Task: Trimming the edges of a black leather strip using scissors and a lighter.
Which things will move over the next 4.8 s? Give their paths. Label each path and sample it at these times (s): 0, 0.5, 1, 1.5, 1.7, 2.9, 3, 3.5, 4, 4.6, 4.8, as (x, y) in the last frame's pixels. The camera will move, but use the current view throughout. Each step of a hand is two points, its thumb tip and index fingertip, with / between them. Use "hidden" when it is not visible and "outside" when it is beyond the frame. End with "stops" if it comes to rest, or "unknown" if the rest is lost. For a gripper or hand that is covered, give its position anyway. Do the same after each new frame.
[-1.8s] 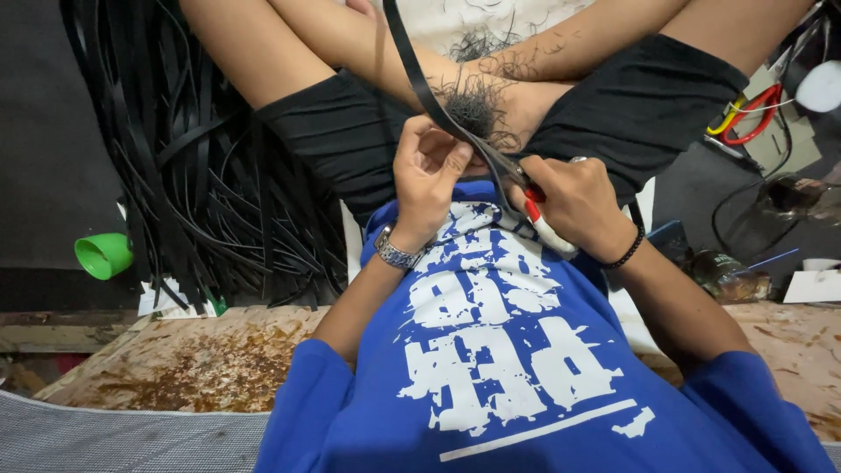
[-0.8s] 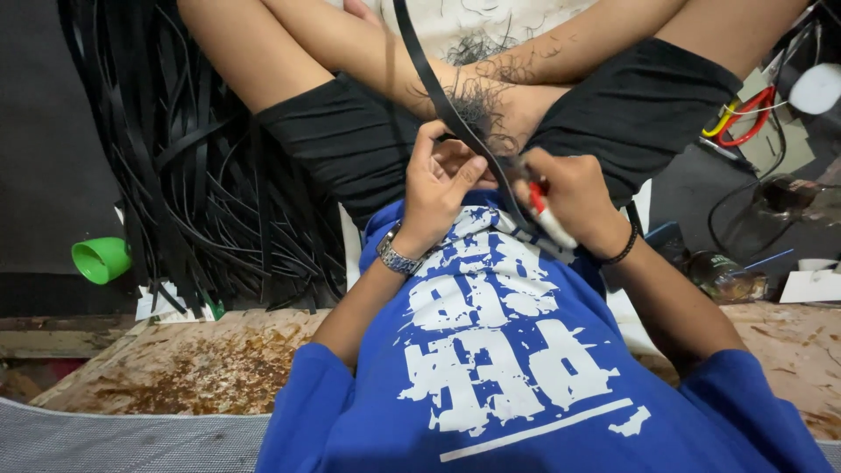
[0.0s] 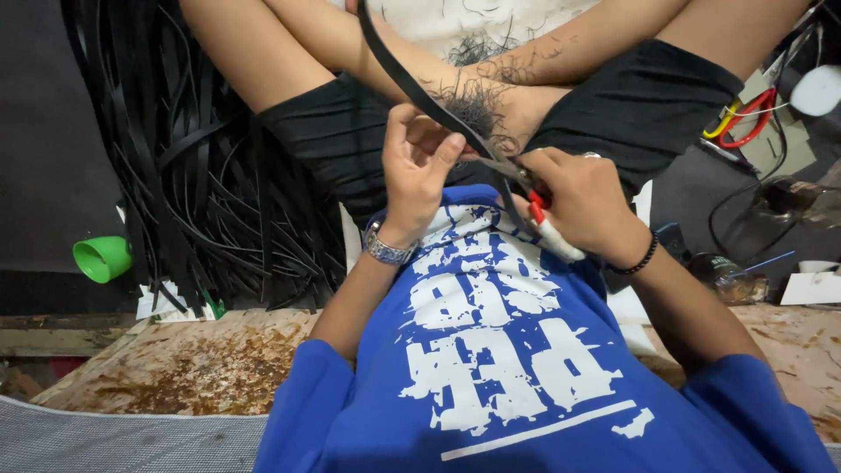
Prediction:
black leather strip: (453, 125) (453, 126) (460, 131) (470, 139) (469, 130) (449, 135) (448, 135) (450, 139) (461, 147) (473, 155) (484, 152)
red and white handled scissors: (534, 206) (528, 204) (527, 198) (550, 191) (543, 209) (523, 203) (523, 202) (520, 205) (522, 206) (537, 194) (546, 197)
left hand: (459, 138)/(436, 107) (473, 152)/(451, 121) (487, 162)/(468, 131) (491, 167)/(474, 136) (459, 140)/(448, 114) (470, 153)/(451, 131) (470, 154)/(452, 133) (467, 155)/(450, 134) (474, 162)/(461, 142) (485, 170)/(473, 146) (493, 170)/(483, 145)
right hand: (509, 201)/(530, 176) (511, 191)/(530, 178) (514, 186)/(529, 174) (507, 176)/(525, 186) (505, 194)/(516, 194) (504, 196)/(525, 189) (505, 196)/(525, 191) (504, 195)/(522, 188) (502, 195)/(526, 191) (507, 181)/(524, 181) (507, 187)/(520, 191)

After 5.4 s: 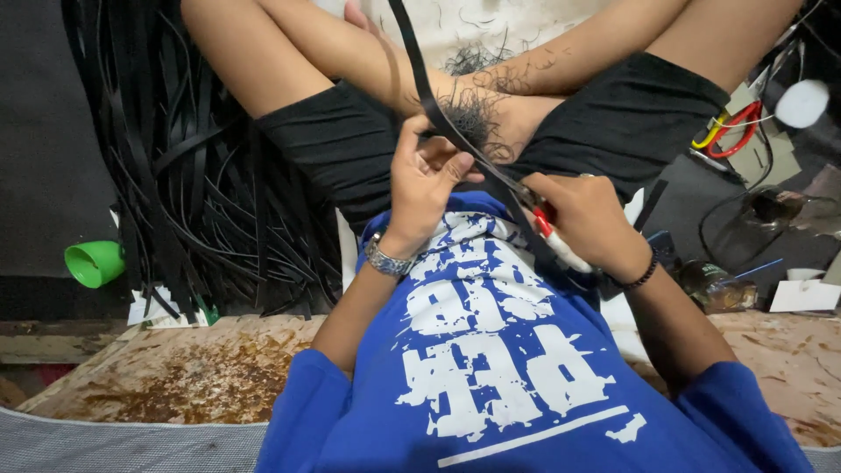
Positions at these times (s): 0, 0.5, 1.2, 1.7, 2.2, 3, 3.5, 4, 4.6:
black leather strip: (465, 147) (473, 156) (489, 161) (466, 140) (471, 149) (474, 155) (468, 134) (472, 145) (474, 151)
red and white handled scissors: (541, 222) (523, 211) (545, 213) (540, 220) (522, 211) (545, 212) (523, 207) stops
left hand: (468, 156)/(445, 120) (483, 170)/(463, 134) (478, 155)/(473, 123) (450, 129)/(440, 107) (472, 157)/(463, 135) (456, 139)/(447, 106) (461, 140)/(442, 108) (463, 145)/(441, 112) (471, 156)/(453, 118)
right hand: (525, 209)/(536, 201) (523, 197)/(525, 193) (512, 197)/(514, 199) (514, 209)/(528, 199) (505, 201)/(527, 194) (509, 195)/(516, 206) (499, 197)/(524, 188) (504, 197)/(519, 192) (507, 190)/(522, 187)

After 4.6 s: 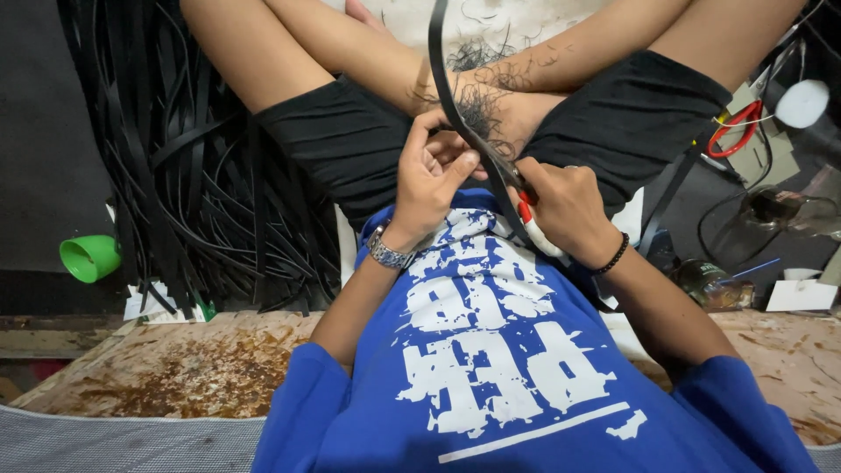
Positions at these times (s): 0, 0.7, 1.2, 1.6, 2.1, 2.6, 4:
black leather strip: (477, 148) (491, 162) (474, 145) (482, 148) (487, 157) (497, 173) (504, 188)
red and white handled scissors: (522, 205) (544, 192) (555, 195) (525, 201) stops
left hand: (475, 153)/(456, 116) (487, 163)/(471, 123) (450, 122)/(433, 85) (472, 139)/(453, 117) (479, 150)/(460, 119) (485, 161)/(468, 127) (472, 148)/(456, 115)

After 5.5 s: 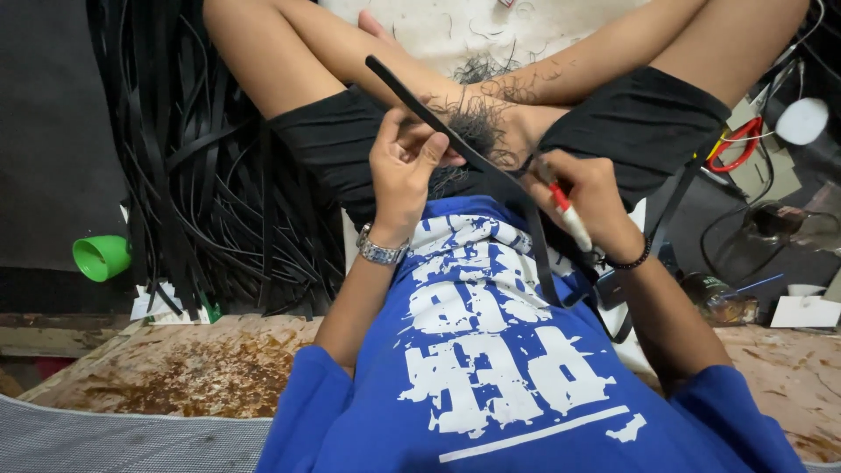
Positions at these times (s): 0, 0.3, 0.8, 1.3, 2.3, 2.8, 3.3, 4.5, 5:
black leather strip: (526, 204) (519, 230) (529, 240) (542, 257) (559, 256) (558, 267) (558, 268) (623, 275) (545, 110)
red and white handled scissors: (559, 197) (532, 208) (526, 206) (526, 201) (539, 207) (516, 203) (516, 198) (618, 178) (618, 178)
left hand: (444, 134)/(425, 98) (457, 144)/(437, 112) (472, 154)/(453, 119) (489, 168)/(475, 128) (437, 136)/(404, 98) (471, 156)/(446, 118) (475, 160)/(451, 122) (429, 124)/(419, 92) (346, 251)/(352, 249)
right hand: (526, 187)/(536, 184) (511, 200)/(527, 188) (505, 196)/(528, 188) (522, 185)/(526, 177) (508, 193)/(525, 185) (499, 190)/(518, 184) (505, 187)/(516, 178) (561, 223)/(556, 180) outside

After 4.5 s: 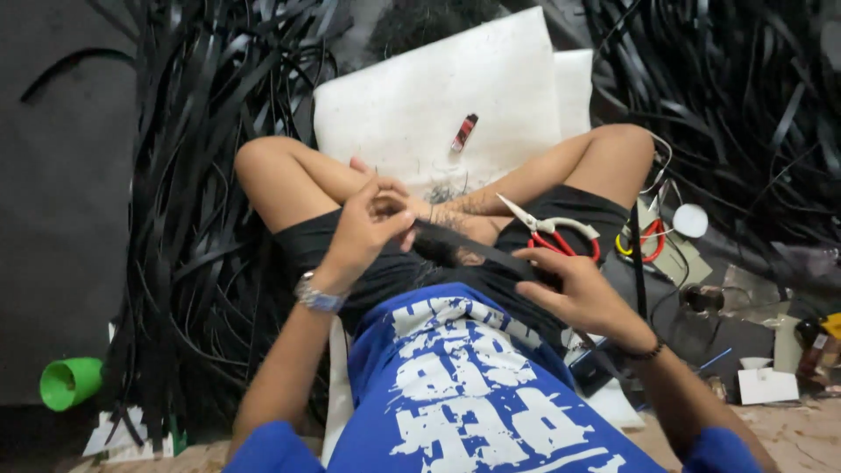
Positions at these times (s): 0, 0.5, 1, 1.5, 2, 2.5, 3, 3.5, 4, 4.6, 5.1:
black leather strip: (578, 331) (501, 204) (381, 80) (386, 98) (385, 100) (392, 100) (391, 99) (390, 99) (394, 139) (404, 162) (405, 172)
red and white handled scissors: (549, 233) (549, 233) (549, 233) (547, 249) (521, 261) (502, 275) (495, 294) (492, 297) (500, 297) (496, 296) (493, 299)
left hand: (413, 216)/(405, 193) (339, 326)/(344, 323) (403, 213)/(400, 201) (433, 229)/(427, 214) (443, 249)/(433, 226) (453, 255)/(444, 235) (450, 250)/(439, 230) (448, 245)/(437, 227) (447, 250)/(428, 222) stops
right hand: (524, 293)/(515, 258) (615, 101)/(655, 82) unknown

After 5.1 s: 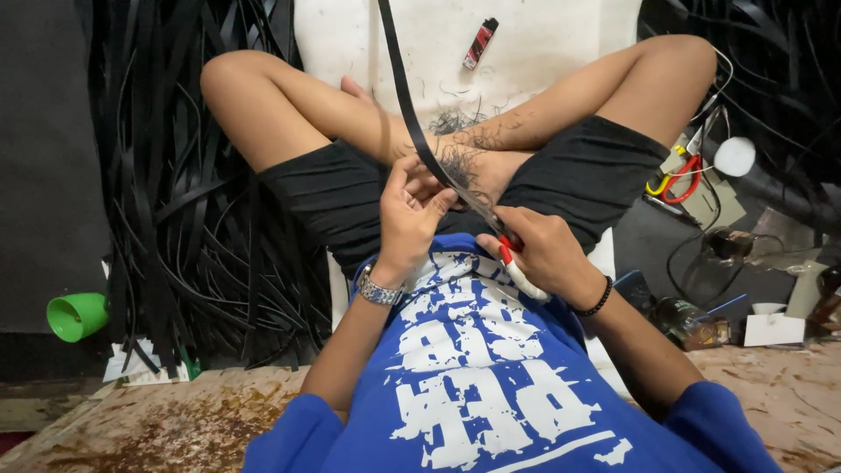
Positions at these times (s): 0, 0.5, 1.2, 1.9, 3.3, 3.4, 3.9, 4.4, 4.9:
black leather strip: (403, 95) (414, 102) (419, 112) (418, 114) (405, 121) (403, 125) (414, 129) (420, 126) (424, 132)
red and white handled scissors: (503, 248) (505, 244) (523, 237) (509, 243) (528, 232) (520, 242) (509, 246) (505, 241) (508, 234)
left hand: (453, 191)/(431, 157) (467, 202)/(442, 164) (450, 180)/(436, 149) (460, 191)/(443, 161) (433, 169)/(412, 138) (435, 170)/(411, 139) (447, 182)/(425, 151) (456, 190)/(434, 157) (458, 193)/(436, 158)
right hand: (483, 241)/(491, 217) (483, 231)/(493, 217) (490, 226)/(493, 225) (487, 232)/(494, 219) (500, 223)/(504, 213) (492, 234)/(498, 221) (487, 234)/(502, 229) (487, 231)/(499, 223) (486, 222)/(498, 217)

